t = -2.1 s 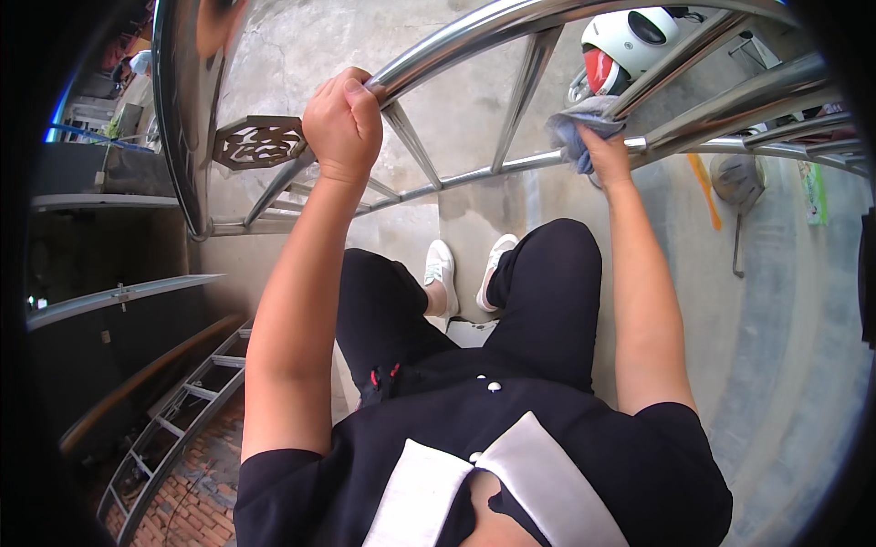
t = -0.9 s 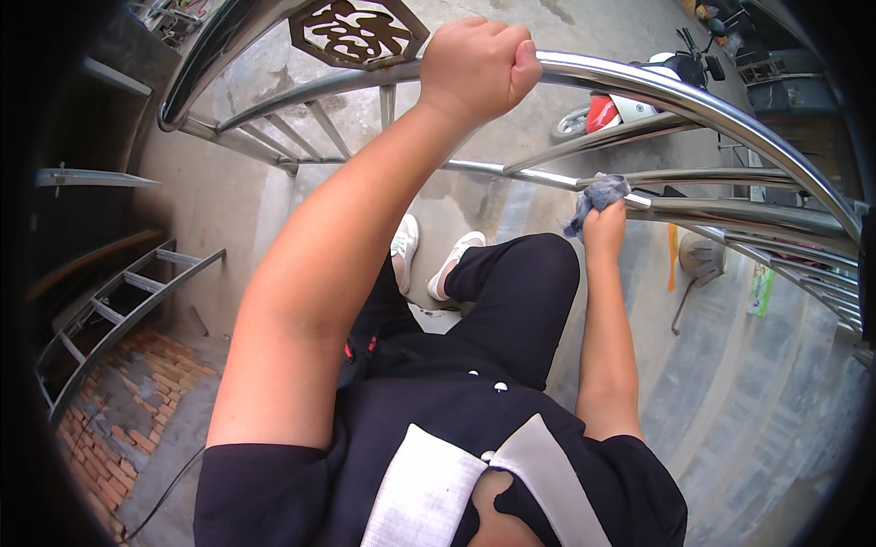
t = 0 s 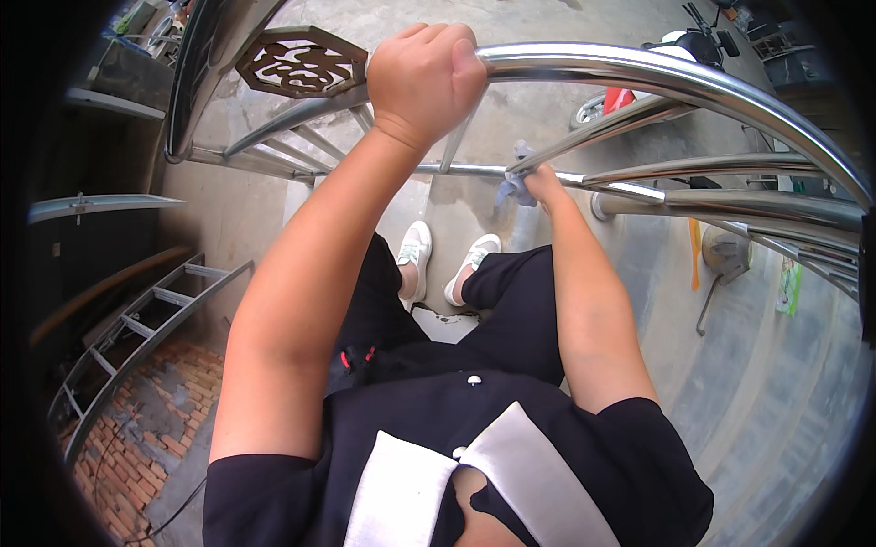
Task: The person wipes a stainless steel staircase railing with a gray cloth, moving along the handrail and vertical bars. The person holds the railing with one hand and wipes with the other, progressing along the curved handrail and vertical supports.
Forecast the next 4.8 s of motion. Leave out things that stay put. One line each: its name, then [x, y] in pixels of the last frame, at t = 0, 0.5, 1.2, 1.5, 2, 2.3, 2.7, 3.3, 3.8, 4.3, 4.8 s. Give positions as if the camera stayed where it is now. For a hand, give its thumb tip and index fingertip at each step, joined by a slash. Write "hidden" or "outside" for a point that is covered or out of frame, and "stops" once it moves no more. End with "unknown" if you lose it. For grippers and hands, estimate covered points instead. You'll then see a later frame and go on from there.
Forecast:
gray-blue cloth: [516, 181] [516, 181] [540, 184] [550, 191] [511, 188] [490, 207] [474, 193] [501, 201] [477, 212] [491, 200] [493, 202]
left hand: [463, 42]/[465, 57] [471, 43]/[464, 59] [471, 39]/[469, 55] [473, 41]/[469, 54] [475, 45]/[463, 57] [479, 43]/[468, 55] [477, 46]/[470, 61] [484, 45]/[475, 59] [486, 55]/[471, 66] stops
right hand: [518, 168]/[515, 164] [525, 172]/[527, 161] [564, 180]/[559, 167] [563, 191]/[554, 172] [520, 181]/[523, 165] [504, 203]/[507, 185] [488, 195]/[480, 168] [513, 198]/[511, 170] [469, 175]/[466, 149] [499, 189]/[502, 162] [504, 191]/[504, 162]

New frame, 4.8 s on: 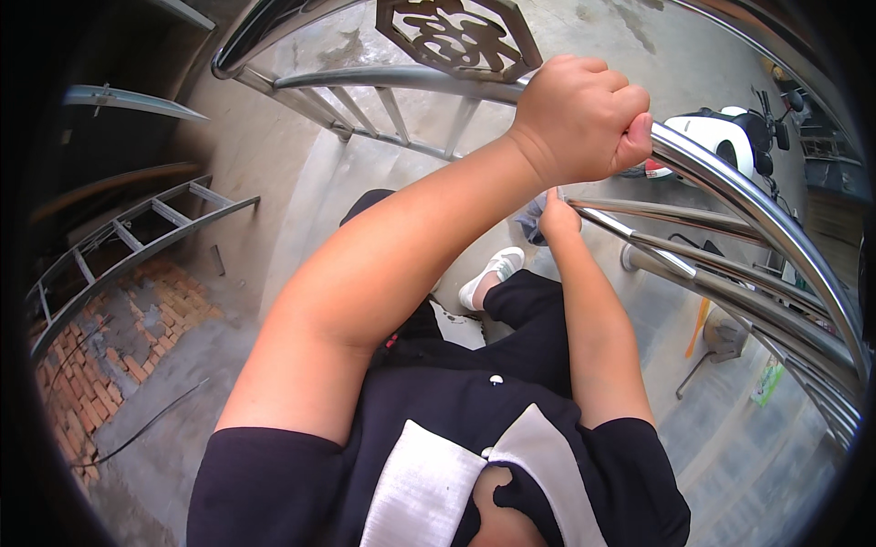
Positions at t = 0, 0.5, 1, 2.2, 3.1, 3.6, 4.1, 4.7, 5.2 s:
gray-blue cloth: [534, 219] [514, 230] [524, 222] hidden [527, 209] [527, 210] [607, 233] [549, 219] [611, 261]
left hand: [635, 114]/[618, 116] [636, 113]/[618, 116] [635, 108]/[619, 113] [640, 119]/[622, 120] [631, 108]/[614, 111] [625, 107]/[609, 111] [626, 97]/[610, 104] stops
right hand: [548, 213]/[556, 185] [523, 201]/[524, 176] [535, 210]/[524, 183] [519, 198]/[509, 175] [536, 202]/[548, 186] [540, 215]/[543, 184] [620, 249]/[617, 218] [565, 218]/[570, 192] [626, 269]/[618, 229]

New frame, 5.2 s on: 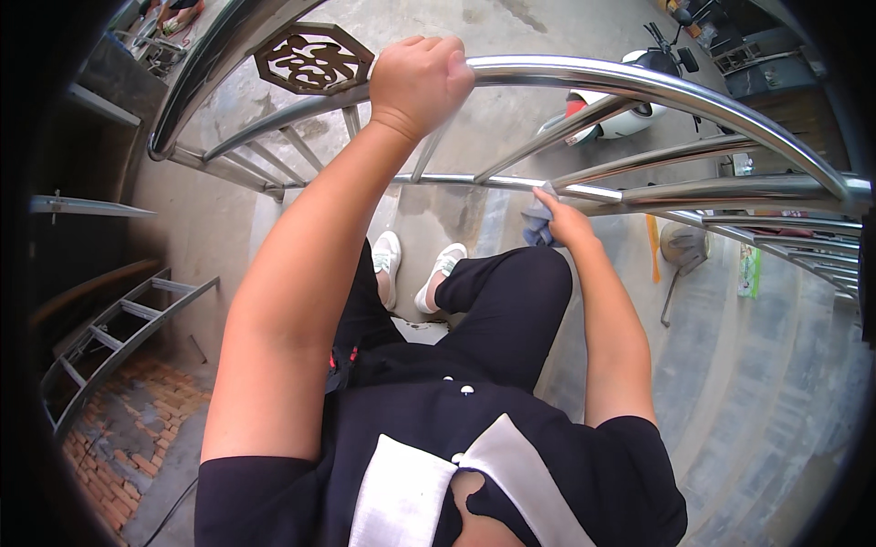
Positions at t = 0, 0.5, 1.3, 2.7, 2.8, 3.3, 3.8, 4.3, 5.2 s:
gray-blue cloth: [541, 220] [593, 200] [587, 217] [580, 232] [622, 212] [721, 167] [638, 154] [554, 147] [779, 157]
left hand: [455, 53]/[449, 65] [451, 55]/[443, 68] [444, 53]/[438, 65] [446, 55]/[438, 66] [452, 56]/[443, 65] [450, 59]/[443, 66] [509, 91]/[512, 82] [582, 110]/[582, 100] [705, 123]/[702, 85]
right hand: [557, 222]/[537, 188] [602, 213]/[610, 181] [607, 226]/[614, 192] [594, 238]/[600, 215] [631, 231]/[638, 208] [760, 174]/[746, 151] [698, 160]/[663, 116] [615, 183]/[583, 138] unknown

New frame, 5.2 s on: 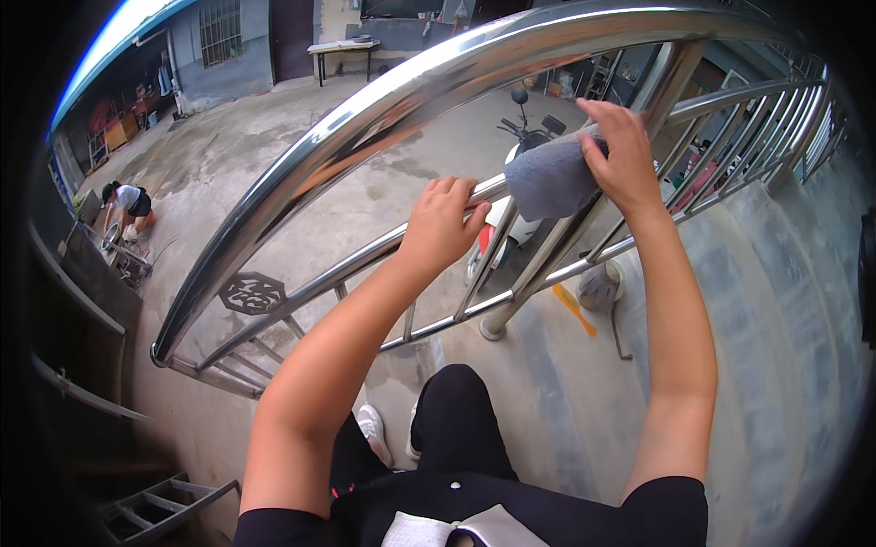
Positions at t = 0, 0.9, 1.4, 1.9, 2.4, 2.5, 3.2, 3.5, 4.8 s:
gray-blue cloth: [553, 178] [576, 149] [506, 185] [422, 229] [427, 228] [455, 211] [489, 193] [408, 237] [337, 286]
left hand: [487, 210]/[473, 185] [603, 159]/[587, 119] [521, 190]/[517, 149] [417, 235]/[413, 201] [430, 226]/[425, 191] [468, 212]/[460, 178] [529, 198]/[499, 175] [438, 239]/[413, 215] [356, 288]/[337, 258]
right hand: [602, 125]/[605, 94] [638, 64]/[686, 64] [638, 64]/[687, 64] [636, 71]/[682, 67] [543, 127]/[564, 137] [546, 125]/[564, 136] [562, 130]/[565, 124] [565, 124]/[570, 124] [583, 115]/[588, 119]

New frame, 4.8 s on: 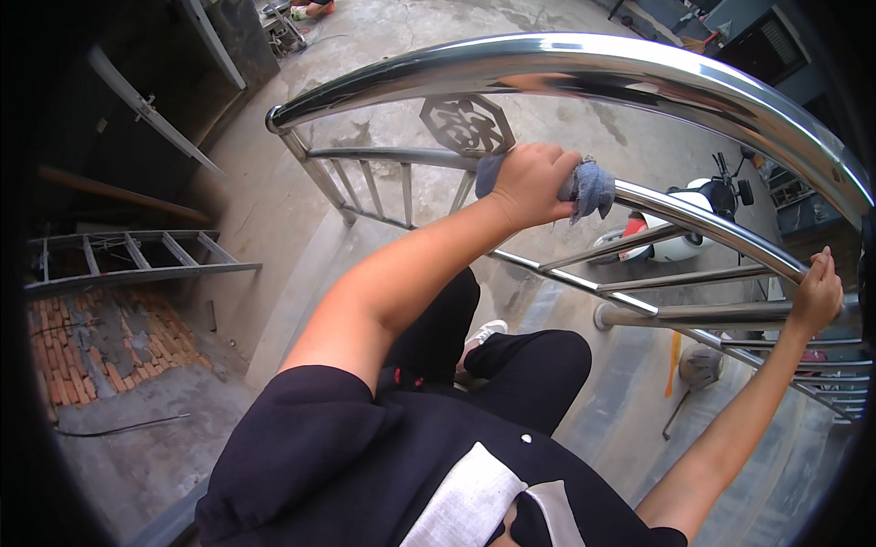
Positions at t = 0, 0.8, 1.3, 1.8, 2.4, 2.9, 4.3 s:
gray-blue cloth: [554, 185] [555, 180] [586, 192] [581, 192] [541, 180] [655, 210] [544, 252]
left hand: [571, 202]/[577, 162] [571, 197]/[573, 162] [608, 206]/[622, 170] [584, 205]/[599, 163] [547, 189]/[551, 153] [644, 216]/[673, 178] [527, 176]/[572, 197]

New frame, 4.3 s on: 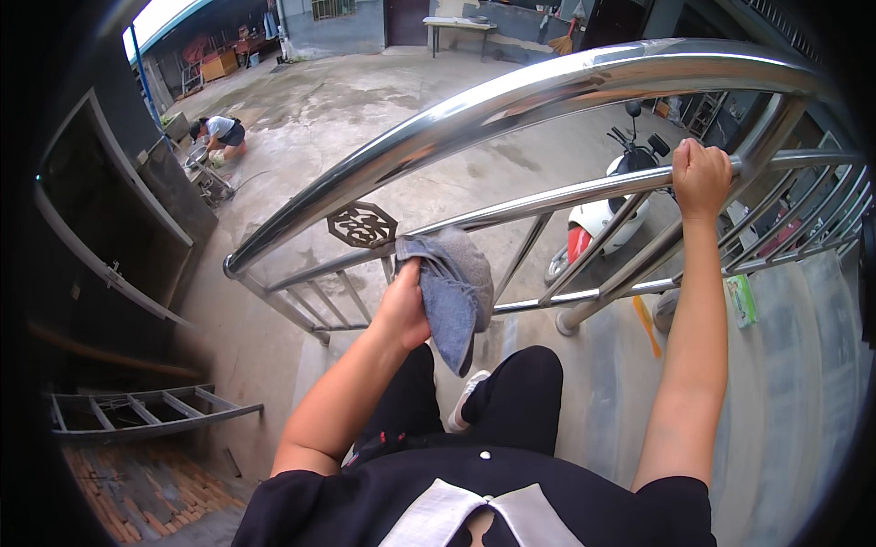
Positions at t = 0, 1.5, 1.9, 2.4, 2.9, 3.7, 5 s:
gray-blue cloth: [449, 290] [510, 74] [404, 113] [320, 149] [299, 168] [302, 196] [691, 66]
left hand: [410, 242]/[452, 241] [522, 59]/[508, 39] [416, 89]/[410, 88] [327, 117]/[329, 116] [308, 137]/[304, 131] [294, 177]/[294, 194] [677, 100]/[660, 30]
right hand: [685, 144]/[688, 156] [674, 141]/[675, 152] [674, 142]/[675, 153] [673, 140]/[674, 150] [671, 137]/[672, 146] [695, 149]/[698, 151] [683, 144]/[688, 155]

